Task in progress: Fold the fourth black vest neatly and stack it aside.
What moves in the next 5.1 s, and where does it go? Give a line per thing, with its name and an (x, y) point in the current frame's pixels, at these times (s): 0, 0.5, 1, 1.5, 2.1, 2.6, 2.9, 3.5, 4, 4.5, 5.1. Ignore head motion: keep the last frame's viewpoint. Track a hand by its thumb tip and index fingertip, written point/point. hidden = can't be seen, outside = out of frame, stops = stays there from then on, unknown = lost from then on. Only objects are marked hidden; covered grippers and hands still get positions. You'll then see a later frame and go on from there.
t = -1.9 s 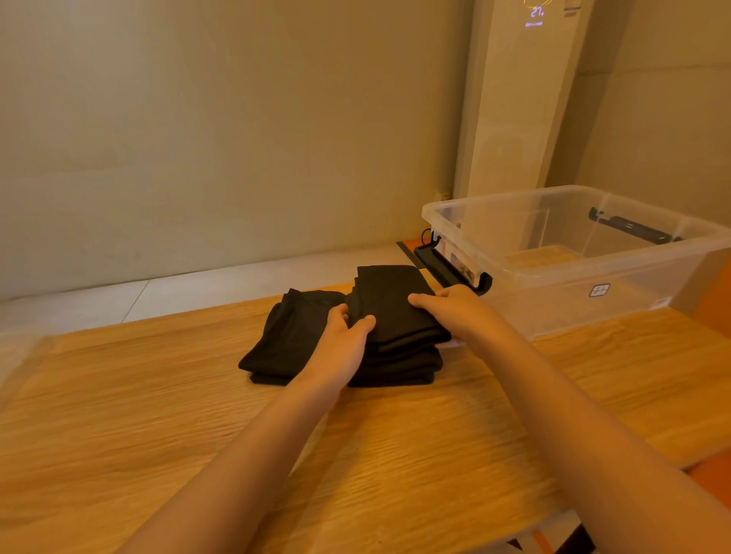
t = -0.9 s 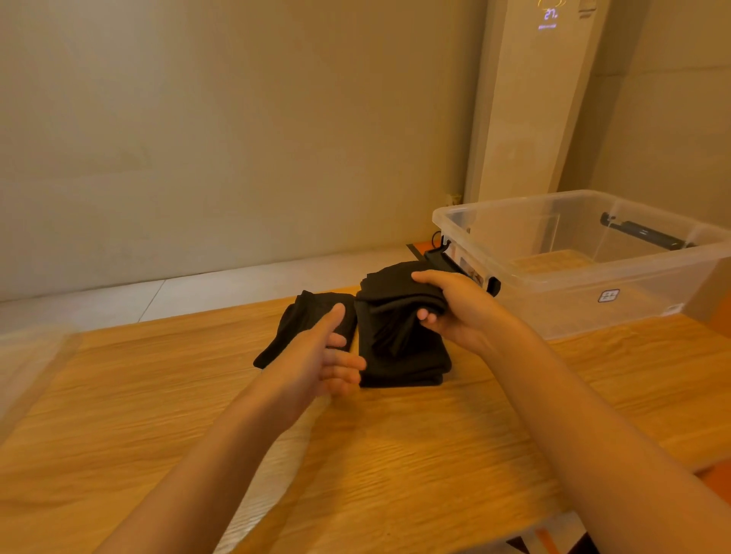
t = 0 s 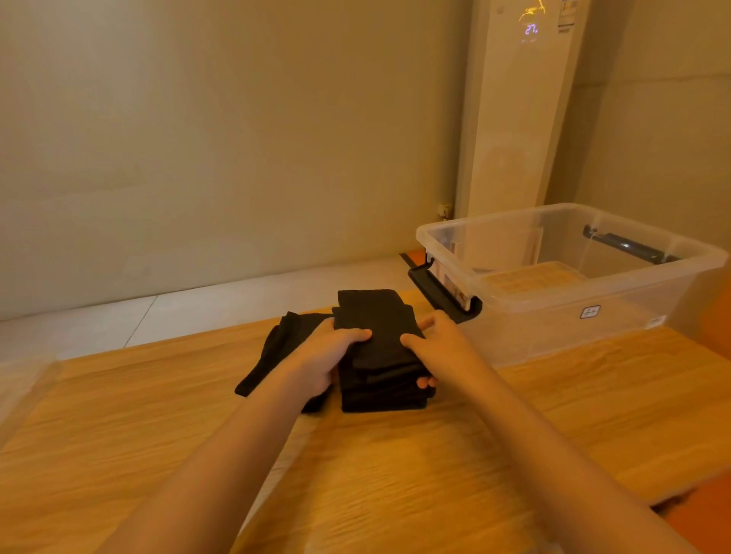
folded black vest: (378, 326) (383, 329) (377, 330) (374, 313) (383, 331) (382, 328) (385, 331) (373, 332) (376, 330) (384, 333) (397, 314)
tall stack of folded black vests: (385, 394) (385, 394) (384, 388) (373, 353) (387, 388) (386, 392) (382, 397) (382, 397) (373, 398) (420, 391) (450, 356)
short stack of folded black vests: (282, 348) (282, 348) (282, 348) (282, 348) (282, 348) (282, 348) (282, 348) (282, 348) (294, 363) (305, 365) (309, 362)
left hand: (375, 333)/(358, 323) (377, 327)/(359, 303) (367, 345)/(346, 345) (305, 309)/(372, 362) (376, 325)/(330, 302) (377, 335)/(340, 295) (365, 302)/(341, 287) (343, 313)/(335, 282) (306, 345)/(272, 341) (312, 360)/(276, 349) (350, 360)/(349, 328)
right hand: (399, 333)/(411, 326) (406, 342)/(421, 350) (386, 331)/(395, 347) (386, 303)/(381, 312) (392, 333)/(399, 345) (394, 338)/(408, 348) (413, 309)/(411, 318) (369, 324)/(370, 294) (358, 334)/(360, 304) (327, 368)/(344, 322) (365, 357)/(365, 316)

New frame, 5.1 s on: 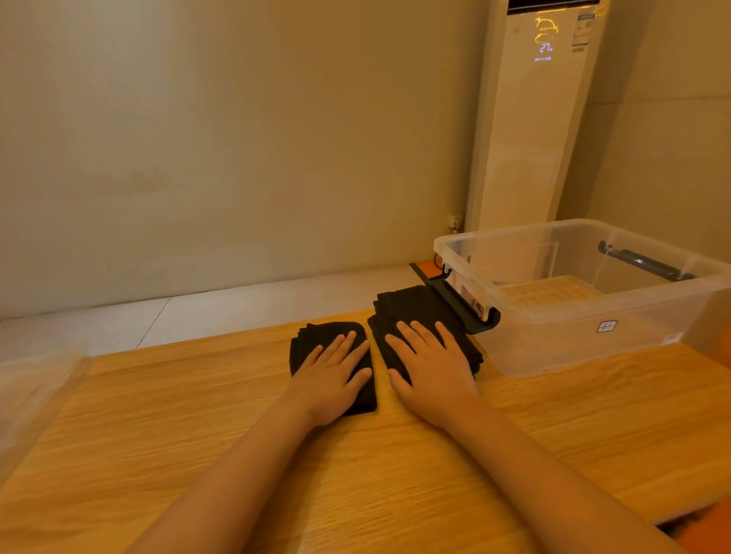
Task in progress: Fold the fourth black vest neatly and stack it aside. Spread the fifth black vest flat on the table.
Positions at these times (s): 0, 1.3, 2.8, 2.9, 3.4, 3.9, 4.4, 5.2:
folded black vest: (420, 322) (433, 325) (442, 301) stops
tall stack of folded black vests: (471, 364) (437, 372) (455, 357) stops
short stack of folded black vests: (332, 366) (372, 360) (391, 340) stops
black sleeveless vest: hidden hidden hidden outside outside outside outside (180, 427)
left hand: (370, 366)/(368, 335) (419, 323)/(415, 288) outside outside outside outside outside outside
right hand: (385, 363)/(385, 324) (436, 341)/(441, 306) outside outside outside outside outside (180, 280)/(162, 293)

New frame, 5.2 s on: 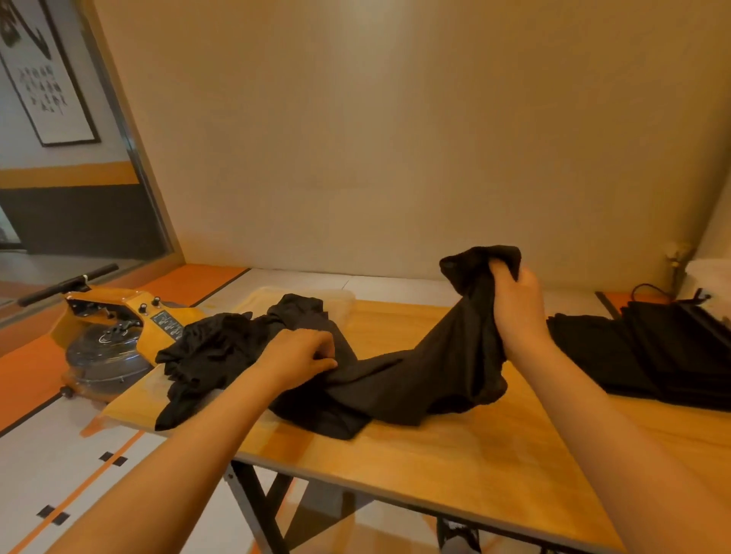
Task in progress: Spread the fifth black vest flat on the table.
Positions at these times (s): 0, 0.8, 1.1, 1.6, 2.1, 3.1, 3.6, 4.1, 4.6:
black sleeveless vest: (451, 354) (478, 397) (483, 403) (483, 406) (494, 388) (490, 306) (493, 325) (460, 336) (452, 402)
heap of crumpled black vests: (240, 354) (259, 356) (249, 352) (232, 354) (252, 357) stops
left hand: (340, 362)/(334, 351) (411, 375)/(400, 339) (344, 347)/(342, 340) (304, 343)/(285, 317) (488, 370)/(487, 355) (436, 99)/(420, 143) (352, 77)/(362, 109) (348, 166)/(343, 180) (337, 338)/(337, 342)
right hand: (495, 251)/(478, 257) (492, 331)/(497, 327) (426, 377)/(439, 349) (432, 372)/(437, 353) (504, 286)/(474, 283) (647, 187)/(647, 193) (708, 142)/(707, 168) (671, 218)/(667, 219) (627, 374)/(598, 376)

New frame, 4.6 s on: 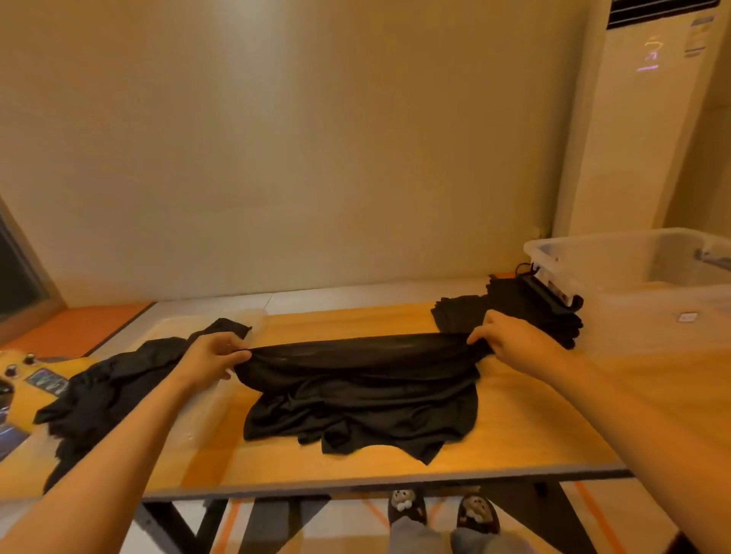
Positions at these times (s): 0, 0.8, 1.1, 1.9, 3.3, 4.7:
black sleeveless vest: (363, 391) (369, 400) (371, 402) (372, 402) (370, 346) (365, 307)
left hand: (246, 355)/(247, 358) (247, 419)/(250, 409) (249, 421)/(251, 411) (249, 423)/(255, 410) (261, 263)/(248, 265) (178, 299)/(186, 295)
right hand: (486, 336)/(469, 343) (508, 393)/(501, 380) (497, 404)/(500, 386) (497, 429)/(494, 398) (467, 228)/(457, 228) (527, 228)/(498, 235)

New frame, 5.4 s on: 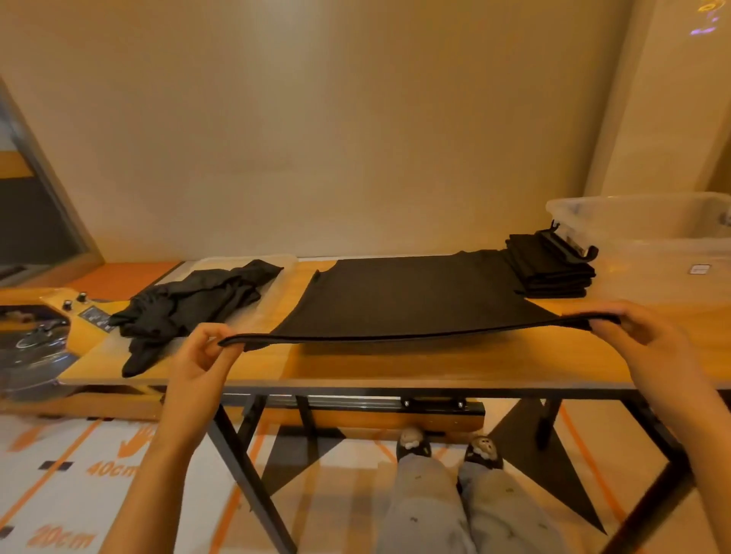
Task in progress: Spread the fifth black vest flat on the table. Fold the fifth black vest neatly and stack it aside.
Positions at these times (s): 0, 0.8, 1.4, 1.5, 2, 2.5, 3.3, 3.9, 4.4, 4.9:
black sleeveless vest: (411, 299) (413, 356) (414, 304) (410, 285) (400, 310) (397, 298) (399, 304) (394, 333) (386, 290) (318, 187)
left hand: (242, 338)/(243, 338) (239, 360)/(244, 363) (269, 264)/(269, 275) (278, 229)/(279, 240) (310, 253)/(306, 251) (334, 259)/(335, 246) (344, 371)/(334, 334) (259, 424)/(286, 368) (244, 257)/(251, 253) (168, 78)/(169, 84)
right hand: (590, 315)/(574, 308) (607, 337)/(587, 338) (538, 232)/(528, 240) (522, 208)/(517, 215) (473, 238)/(472, 242) (437, 232)/(442, 219) (433, 359)/(443, 320) (513, 428)/(487, 371) (488, 239)/(481, 243) (418, 99)/(410, 123)

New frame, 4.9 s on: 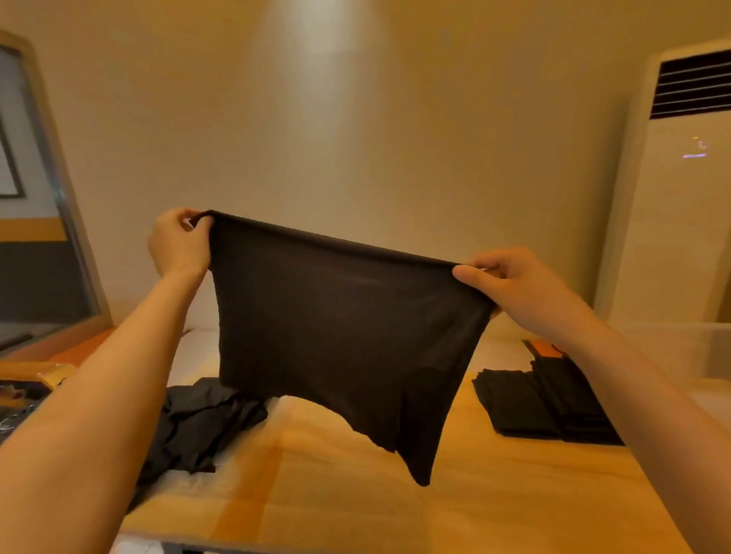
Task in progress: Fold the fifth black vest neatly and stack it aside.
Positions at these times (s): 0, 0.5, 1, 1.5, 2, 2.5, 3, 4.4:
black sleeveless vest: (343, 326) (403, 415) (412, 460) (404, 462) (399, 463) (396, 472) stops
left hand: (210, 215)/(209, 217) (399, 300)/(396, 291) (400, 423)/(377, 394) (374, 454)/(364, 415) (346, 493)/(341, 449) (337, 501)/(334, 454) (381, 453)/(379, 419) (367, 382)/(363, 364)
right hand: (453, 267)/(444, 286) (504, 424)/(492, 427) (452, 434)/(450, 416) (423, 467)/(445, 430) (439, 479)/(447, 443) (463, 526)/(478, 469) (388, 450)/(390, 419) (427, 379)/(438, 364)

